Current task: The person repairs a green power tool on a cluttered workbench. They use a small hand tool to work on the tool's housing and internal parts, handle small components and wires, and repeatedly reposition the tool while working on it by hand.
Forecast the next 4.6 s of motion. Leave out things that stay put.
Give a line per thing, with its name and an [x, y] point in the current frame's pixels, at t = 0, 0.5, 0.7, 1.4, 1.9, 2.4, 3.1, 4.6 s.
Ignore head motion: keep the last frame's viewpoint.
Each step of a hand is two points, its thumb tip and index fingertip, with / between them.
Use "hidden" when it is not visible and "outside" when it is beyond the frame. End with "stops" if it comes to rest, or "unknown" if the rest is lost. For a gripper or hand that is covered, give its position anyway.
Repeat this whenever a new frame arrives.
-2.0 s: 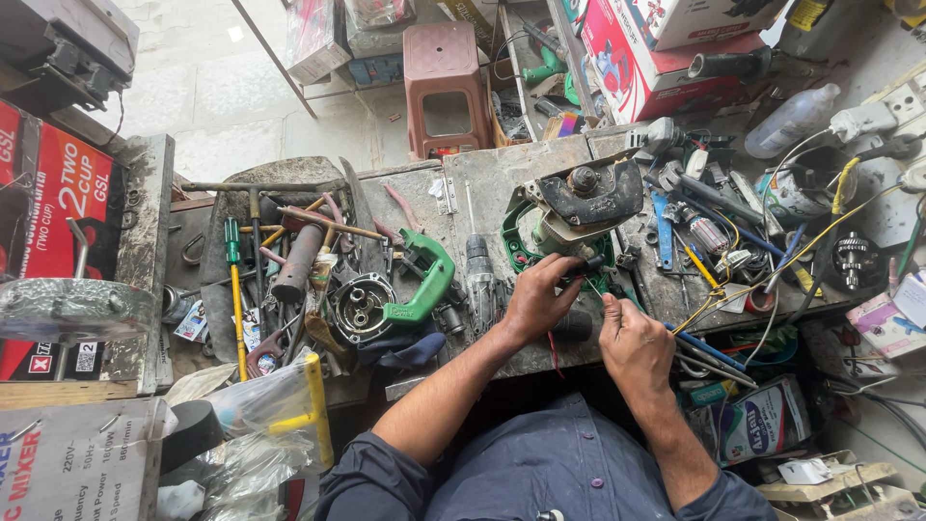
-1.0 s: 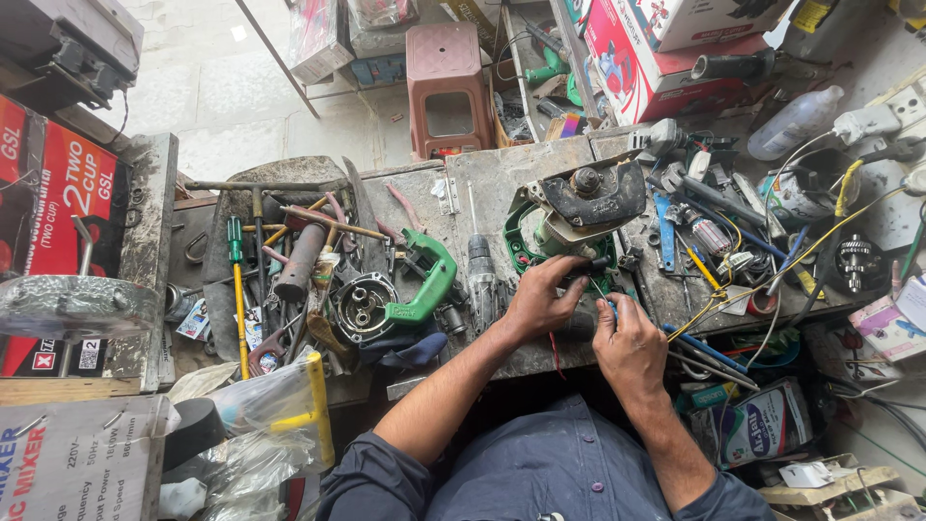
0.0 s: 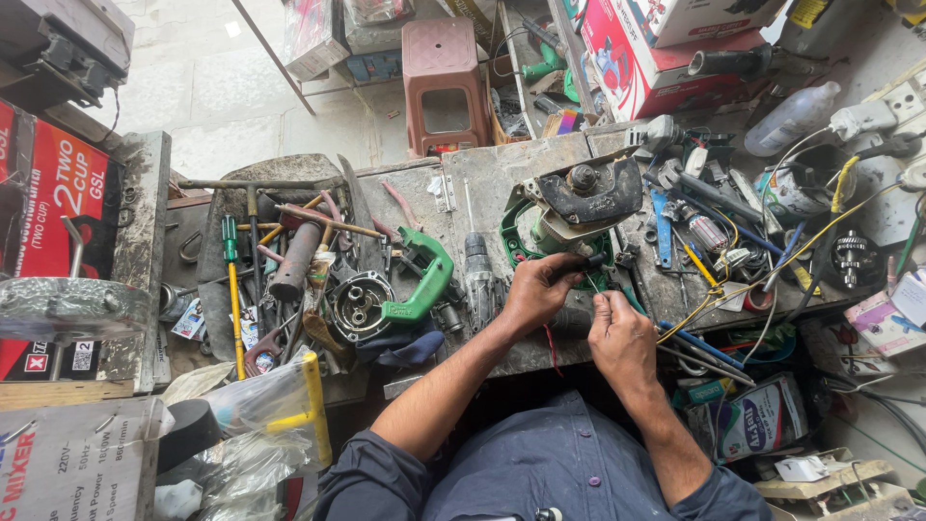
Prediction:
small blue-handled screwdriver: [600, 297] [600, 296] [600, 295] [602, 298] [598, 298] [597, 300] [599, 296] [622, 285]
left hand: [578, 276]/[584, 257] [577, 278]/[580, 261] [578, 278]/[581, 264] [580, 278]/[582, 267] [581, 284]/[580, 273] [579, 283]/[579, 278] [581, 278]/[580, 271] [583, 288]/[589, 255]
right hand: [599, 297]/[601, 300] [600, 297]/[598, 299] [599, 297]/[596, 301] [602, 295]/[601, 300] [598, 300]/[599, 312] [600, 301]/[591, 319] [606, 300]/[595, 313] [606, 273]/[611, 268]

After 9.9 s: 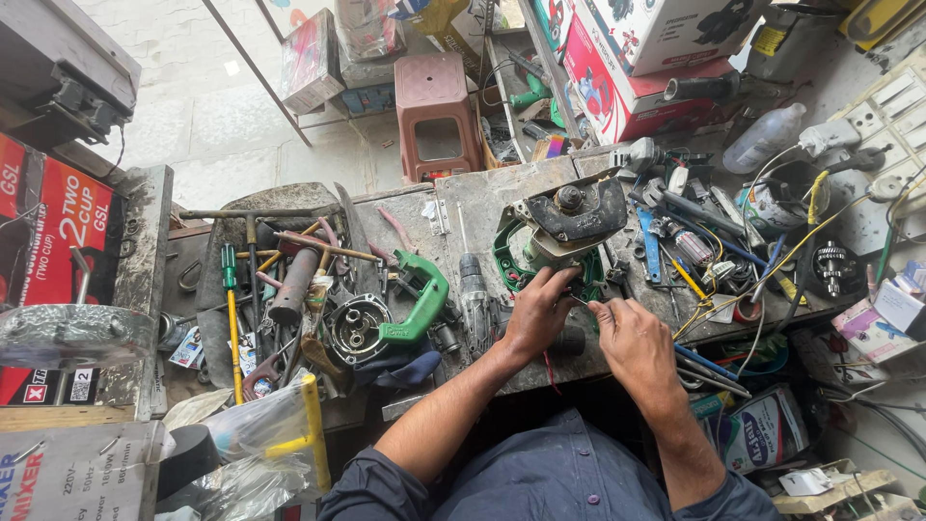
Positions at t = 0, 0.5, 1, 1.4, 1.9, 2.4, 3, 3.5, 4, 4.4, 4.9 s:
small blue-handled screwdriver: [592, 308] [599, 311] [601, 313] [603, 314] [607, 318] [626, 319] [610, 303] stops
left hand: [574, 302]/[577, 267] [574, 303]/[578, 269] [573, 304]/[581, 269] [577, 302]/[571, 285] [575, 302]/[573, 298] [577, 299]/[576, 294] [574, 294]/[581, 290] [564, 300]/[578, 288] stops
right hand: [590, 305]/[602, 308] [590, 312]/[596, 307] [591, 318]/[599, 308] [598, 317]/[603, 308] [592, 322]/[604, 312] [612, 310]/[613, 307] [589, 290]/[587, 282] stops

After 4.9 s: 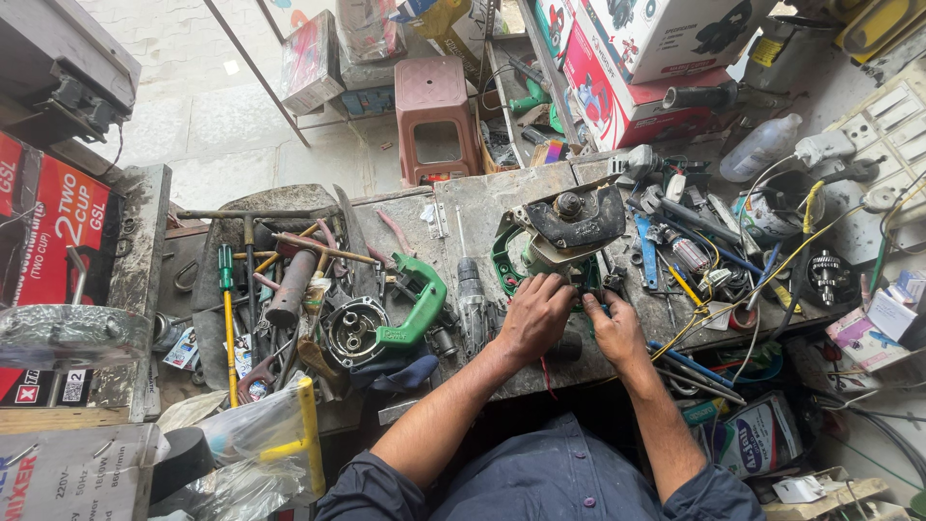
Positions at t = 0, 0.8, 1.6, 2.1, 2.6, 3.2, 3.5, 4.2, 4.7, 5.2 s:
small blue-handled screwdriver: [605, 308] [603, 312] [615, 317] [614, 321] [595, 315] [582, 316] [586, 315] [594, 315] hidden hidden
left hand: [571, 303]/[570, 294] [566, 292]/[560, 282] [566, 295]/[567, 287] [540, 307]/[546, 301] [550, 297]/[551, 293] stops
right hand: [587, 295]/[581, 294] [578, 297]/[586, 291] [589, 300]/[589, 294] [583, 308]/[585, 301] [568, 304]/[566, 297] [562, 304]/[566, 299] [563, 302]/[567, 297] [567, 302]/[568, 298] [578, 293]/[591, 276] [571, 308]/[582, 273]

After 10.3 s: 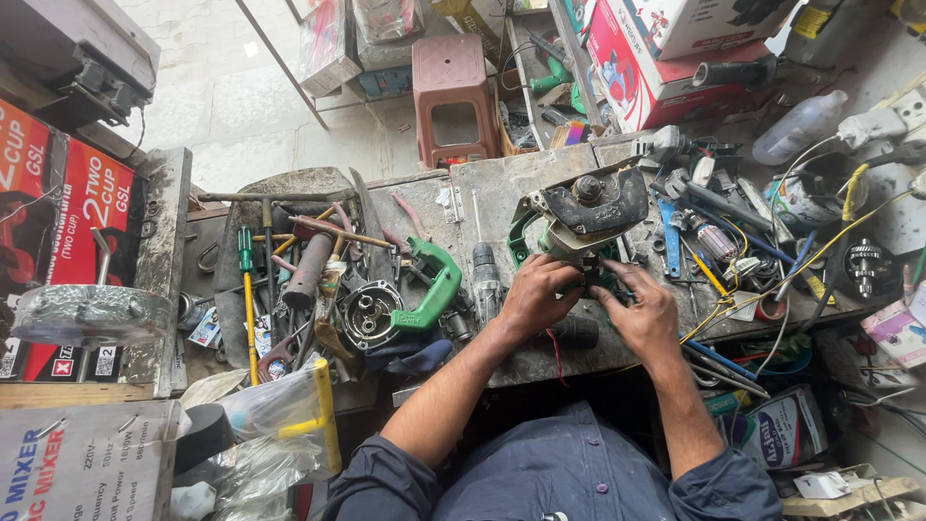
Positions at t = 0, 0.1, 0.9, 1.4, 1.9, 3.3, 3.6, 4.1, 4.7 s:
small blue-handled screwdriver: hidden [640, 291] [631, 286] [616, 284] [595, 290] hidden hidden hidden hidden
right hand: [595, 292]/[605, 262] [608, 289]/[621, 258] [628, 285]/[648, 264] [607, 286]/[618, 267] [592, 290]/[593, 270] [586, 297]/[586, 276] [585, 297]/[585, 277] [586, 300]/[587, 276] [592, 293]/[585, 276]

